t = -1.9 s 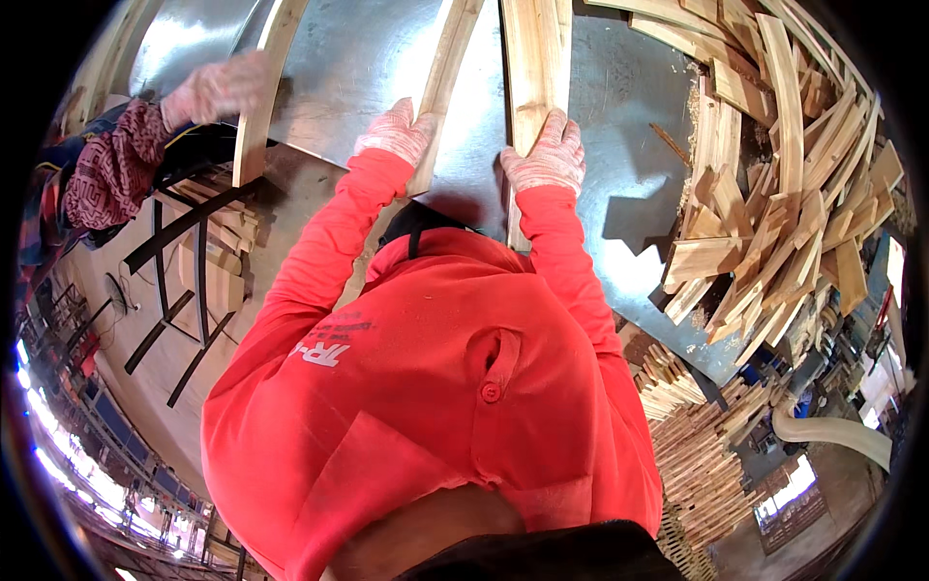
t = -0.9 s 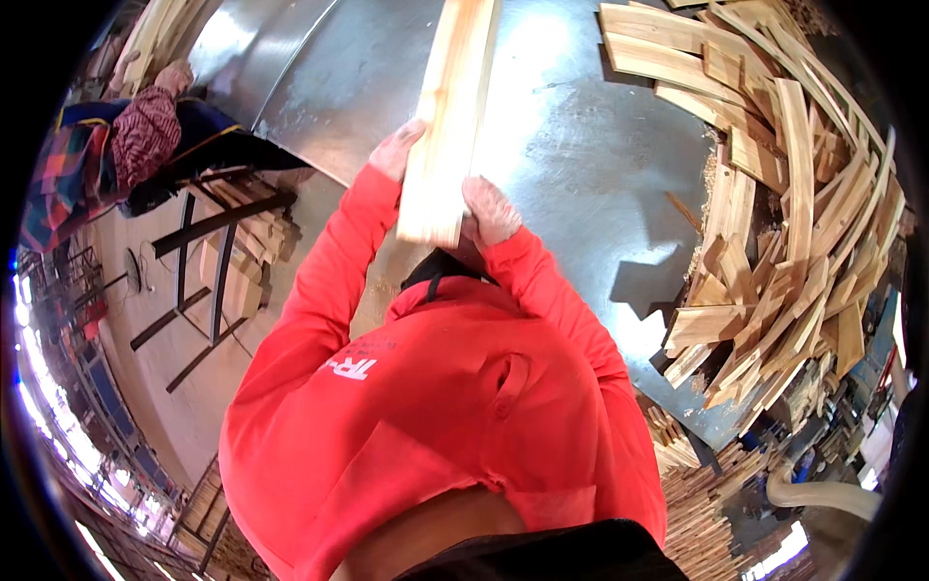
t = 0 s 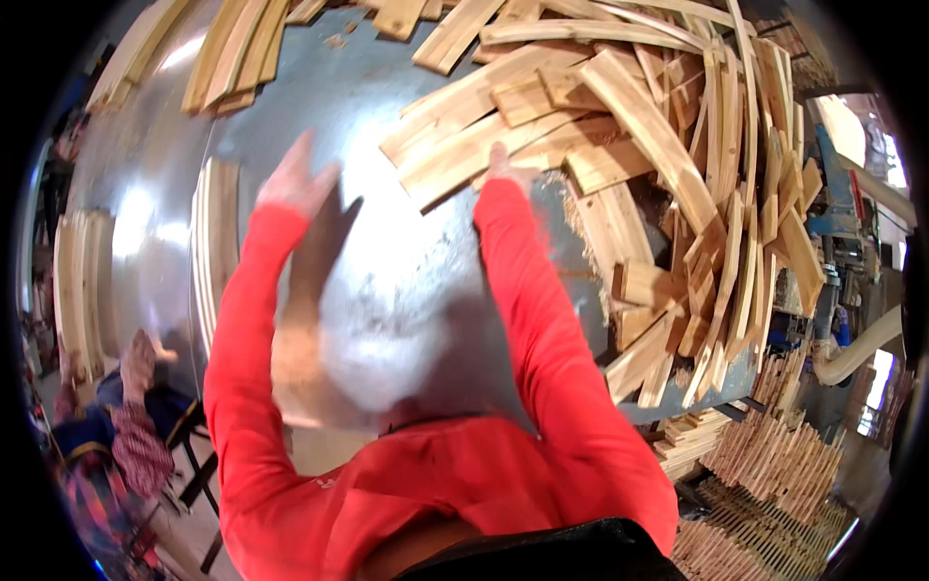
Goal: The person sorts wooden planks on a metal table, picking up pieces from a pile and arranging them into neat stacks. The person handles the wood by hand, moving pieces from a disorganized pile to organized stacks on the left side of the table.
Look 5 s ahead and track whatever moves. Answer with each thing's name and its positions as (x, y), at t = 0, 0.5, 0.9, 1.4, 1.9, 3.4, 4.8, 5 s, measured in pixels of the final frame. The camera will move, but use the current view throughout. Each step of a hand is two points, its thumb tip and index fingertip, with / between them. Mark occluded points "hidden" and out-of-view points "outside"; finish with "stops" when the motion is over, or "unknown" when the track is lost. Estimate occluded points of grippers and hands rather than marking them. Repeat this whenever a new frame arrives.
bundle of curved wooden planks: (464, 102) (461, 218) (378, 339) (335, 349) (316, 347) (276, 377) (159, 338) (159, 338)
pair of wide wooden planks: (559, 145) (513, 244) (524, 334) (491, 391) (329, 349) hidden hidden hidden
knotty flat wooden plank: hidden hidden hidden (352, 426) (352, 426) (314, 427) hidden hidden
bunch of long curved planks: hidden hidden hidden hidden hidden hidden (603, 209) (578, 249)
flat pale wooden plank: hidden hidden hidden hidden hidden hidden (582, 227) (546, 274)
left hand: (332, 171)/(299, 140) (468, 232)/(433, 211) (373, 360)/(371, 357) (346, 388)/(334, 357) (357, 374)/(321, 343) (307, 385)/(262, 357) (352, 388)/(322, 356) (495, 349)/(466, 316)
right hand: (494, 146)/(537, 175) (524, 240)/(525, 234) (520, 358)/(530, 330) (497, 397)/(509, 368) (338, 320)/(375, 296) (344, 352)/(380, 303) (592, 230)/(630, 199) (559, 271)/(586, 219)

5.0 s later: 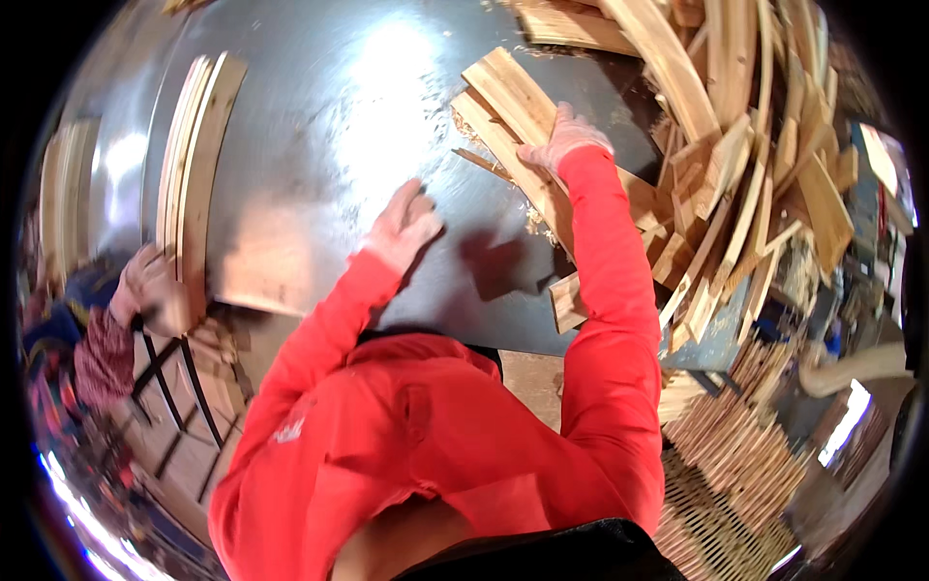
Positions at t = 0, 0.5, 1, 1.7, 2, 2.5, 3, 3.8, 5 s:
bunch of long curved planks: (549, 128) (473, 234) (283, 233) (254, 214) (188, 176) (182, 200) (182, 200) (207, 166) (192, 198)
flat pale wooden plank: (515, 163) (449, 200) (449, 200) (449, 200) (449, 200) (414, 174) (352, 185) hidden hidden
long wooden plank: hidden hidden hidden (409, 141) (463, 126) (404, 182) (451, 144) (356, 183) (348, 150)
left hand: (429, 223)/(407, 185) (312, 256)/(303, 192) (279, 262)/(306, 258) (233, 271)/(270, 243) (192, 255)/(179, 236) (259, 224)/(263, 211) (351, 248)/(337, 236) (200, 227)/(172, 197) (344, 162)/(329, 150)
right hand: (526, 154)/(571, 109) (364, 285)/(358, 202) (564, 207)/(579, 134) (331, 246)/(352, 170) (455, 225)/(508, 166) (409, 203)/(401, 178) (463, 223)/(429, 190) (583, 262)/(616, 181) (630, 175)/(672, 193)

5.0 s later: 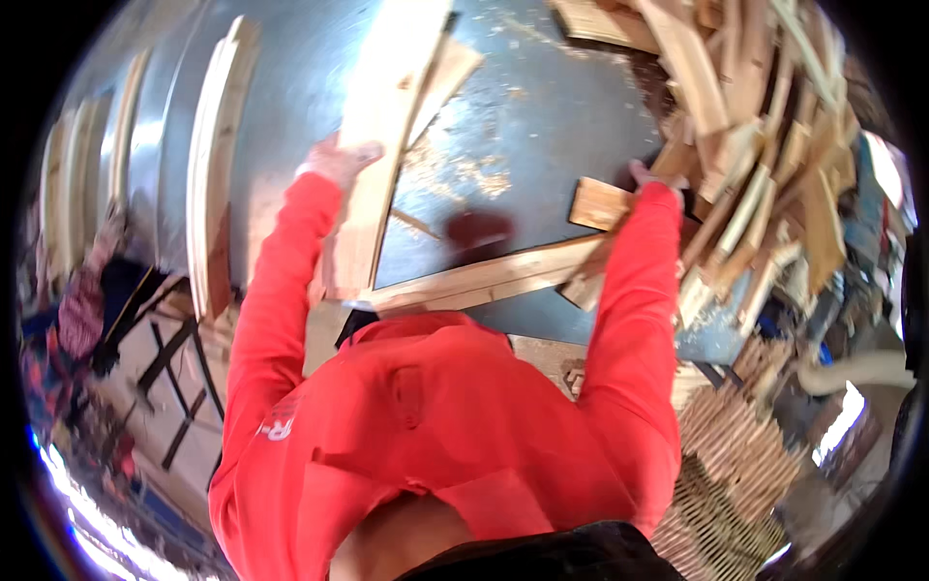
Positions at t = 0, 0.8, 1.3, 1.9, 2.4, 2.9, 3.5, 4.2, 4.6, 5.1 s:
long wooden plank: (380, 138) (341, 192) (341, 192) (341, 192) (352, 171) (357, 171) (332, 155) (261, 151) (222, 181) (235, 121)
bunch of narrow wooden planks: (486, 279) (463, 165) (272, 159) (175, 185) (165, 214) (165, 214) (165, 214) hidden hidden hidden
flat wooden plank: hidden hidden hidden hidden hidden (399, 116) (416, 170) hidden hidden hidden
left hand: (377, 150)/(358, 137) (437, 244)/(422, 227) (278, 179)/(282, 180) (175, 214)/(156, 198) (365, 253)/(342, 195) (348, 190)/(363, 178) (334, 226)/(321, 212) (273, 234)/(256, 208) (222, 242)/(252, 217) (275, 209)/(232, 203)
right hand: (648, 170)/(688, 188) (430, 24)/outside (348, 101)/(337, 106) (434, 154)/(446, 105) (406, 203)/(416, 184) (382, 214)/(384, 195) (385, 181)/(439, 130) (330, 195)/(337, 174) (314, 214)/(313, 194) (302, 272)/(289, 231)

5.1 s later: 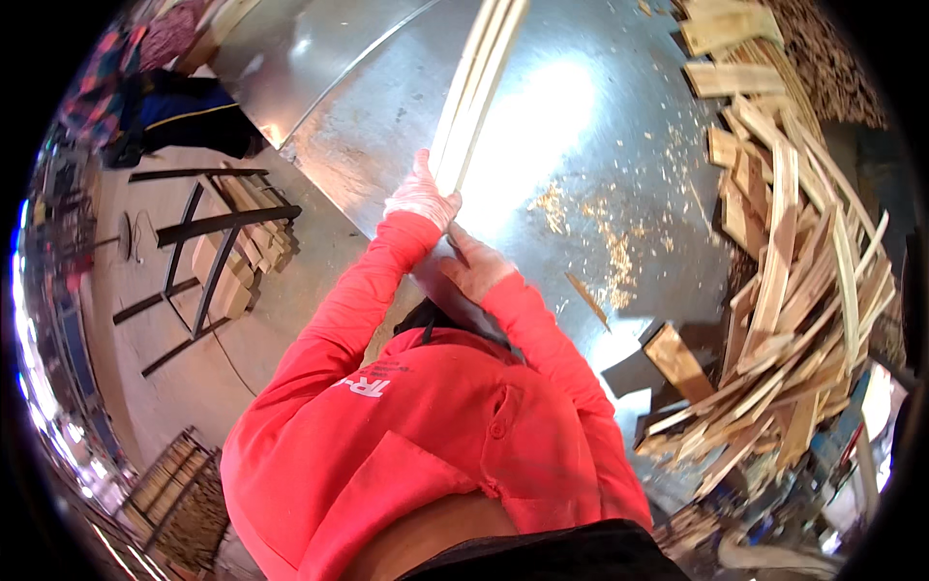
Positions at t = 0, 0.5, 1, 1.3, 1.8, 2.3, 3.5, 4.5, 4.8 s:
long wooden plank: (472, 94) (374, 45) outside (278, 1) (278, 1) (278, 1) (278, 1) hidden hidden
bunch of knotty wooden planks: hidden hidden hidden hidden (739, 382) (718, 378) (663, 308) (550, 162) (466, 181)
curved pinkish wooden plank: hidden hidden hidden hidden (775, 256) (775, 256) (775, 256) (770, 246) (633, 186)
left hand: (459, 197)/(415, 155) (327, 111)/(319, 87) (216, 43)/(214, 42) (314, 29)/(299, 11) (782, 270)/(755, 266) (730, 398)/(713, 400) (503, 192)/(497, 157) (554, 113)/(553, 108) (467, 176)/(459, 175)
right hand: (445, 265)/(451, 222) (468, 234)/(481, 210) (353, 187)/(365, 167) (454, 222)/(479, 206) (735, 445)/(729, 439) (745, 392)/(742, 406) (696, 415)/(712, 414) (760, 261)/(835, 201) (652, 282)/(694, 234)

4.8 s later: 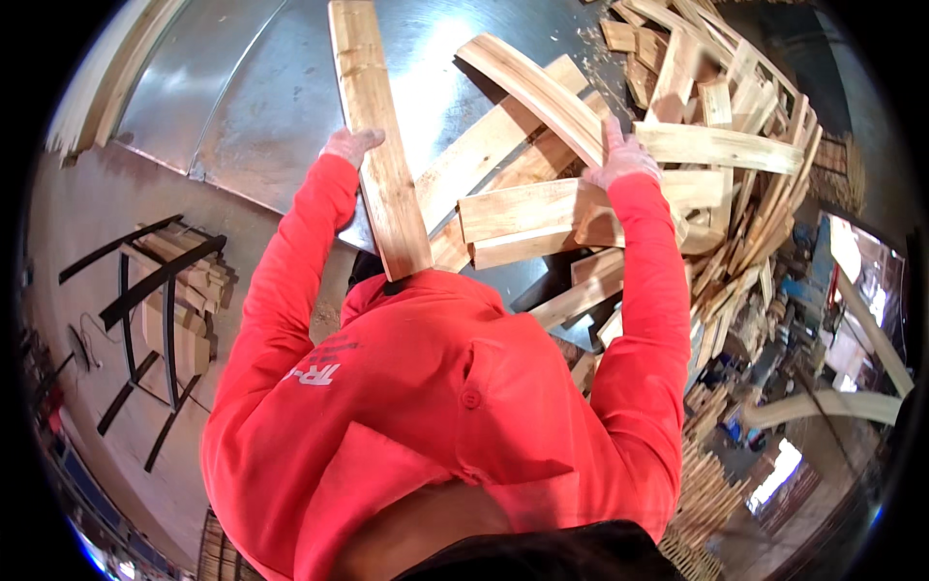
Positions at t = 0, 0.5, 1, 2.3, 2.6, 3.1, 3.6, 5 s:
bunch of knotty wooden planks: (377, 138) (421, 141) (438, 152) (438, 126) (447, 131) (446, 146) (304, 123) (277, 73)
curved pinkish wooden plank: (540, 94) (516, 136) (506, 144) (674, 100) (624, 170) hidden hidden hidden
left hand: (377, 132)/(368, 137) (407, 128)/(407, 124) (409, 114)/(407, 117) (417, 132)/(416, 120) (416, 111)/(414, 103) (429, 103)/(420, 89) (328, 109)/(292, 64) (295, 85)/(284, 107)
right hand: (588, 171)/(615, 118) (574, 264)/(607, 235) (619, 348)/(637, 323) (656, 118)/(707, 168) (607, 170)/(646, 154) (565, 225)/(570, 193) (505, 25)/(529, 13) (300, 166)/(345, 104)

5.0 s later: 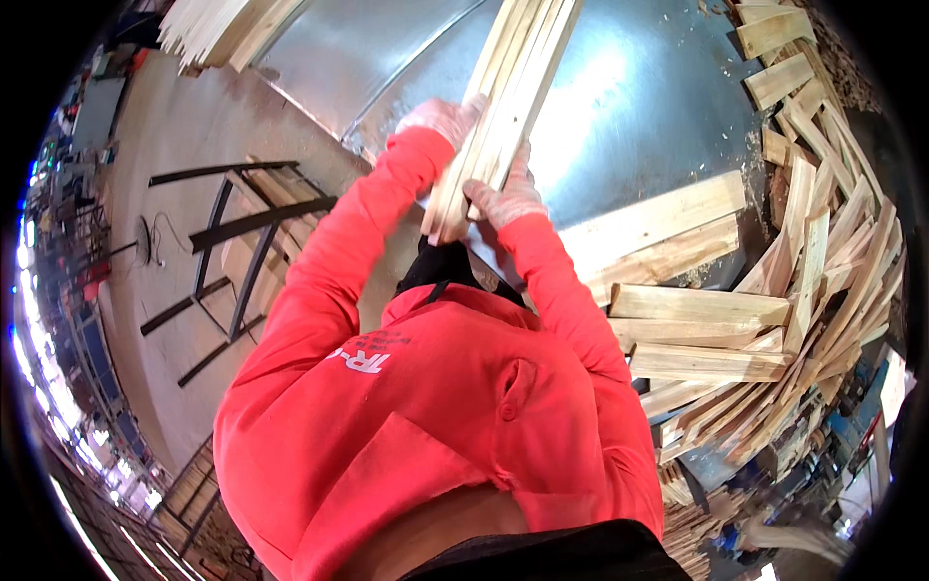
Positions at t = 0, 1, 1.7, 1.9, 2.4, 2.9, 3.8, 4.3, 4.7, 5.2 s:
bunch of knotty wooden planks: (501, 102) (340, 7) (344, 43) stops
wide pale wooden plank: (646, 221) (646, 221) (641, 247) (607, 236) (600, 206) (625, 212) (622, 233) (627, 233) (596, 220) (532, 145)
brown-streaked wooden plank: (660, 257) (660, 257) (660, 257) (653, 284) hidden hidden hidden hidden hidden hidden
pair of pale wooden planks: hidden hidden (702, 358) (702, 358) (702, 358) (702, 358) (705, 362) (626, 242) (620, 247) (663, 271)
left hand: (488, 104)/(462, 118) (361, 48)/(339, 8) (579, 246)/(555, 215) (561, 238)/(544, 212) (538, 244)/(522, 187) (543, 239)/(531, 183) (538, 259)/(525, 180) (543, 264)/(529, 185) (519, 241)/(516, 169) (477, 198)/(455, 138)
right hand: (470, 188)/(526, 138) (674, 287)/(702, 321) (644, 274)/(657, 274) (603, 249)/(653, 253) (623, 212)/(654, 223) (591, 257)/(616, 258) (632, 377)/(662, 401) (561, 271)/(603, 258) (587, 275)/(586, 258) (620, 306)/(632, 302)

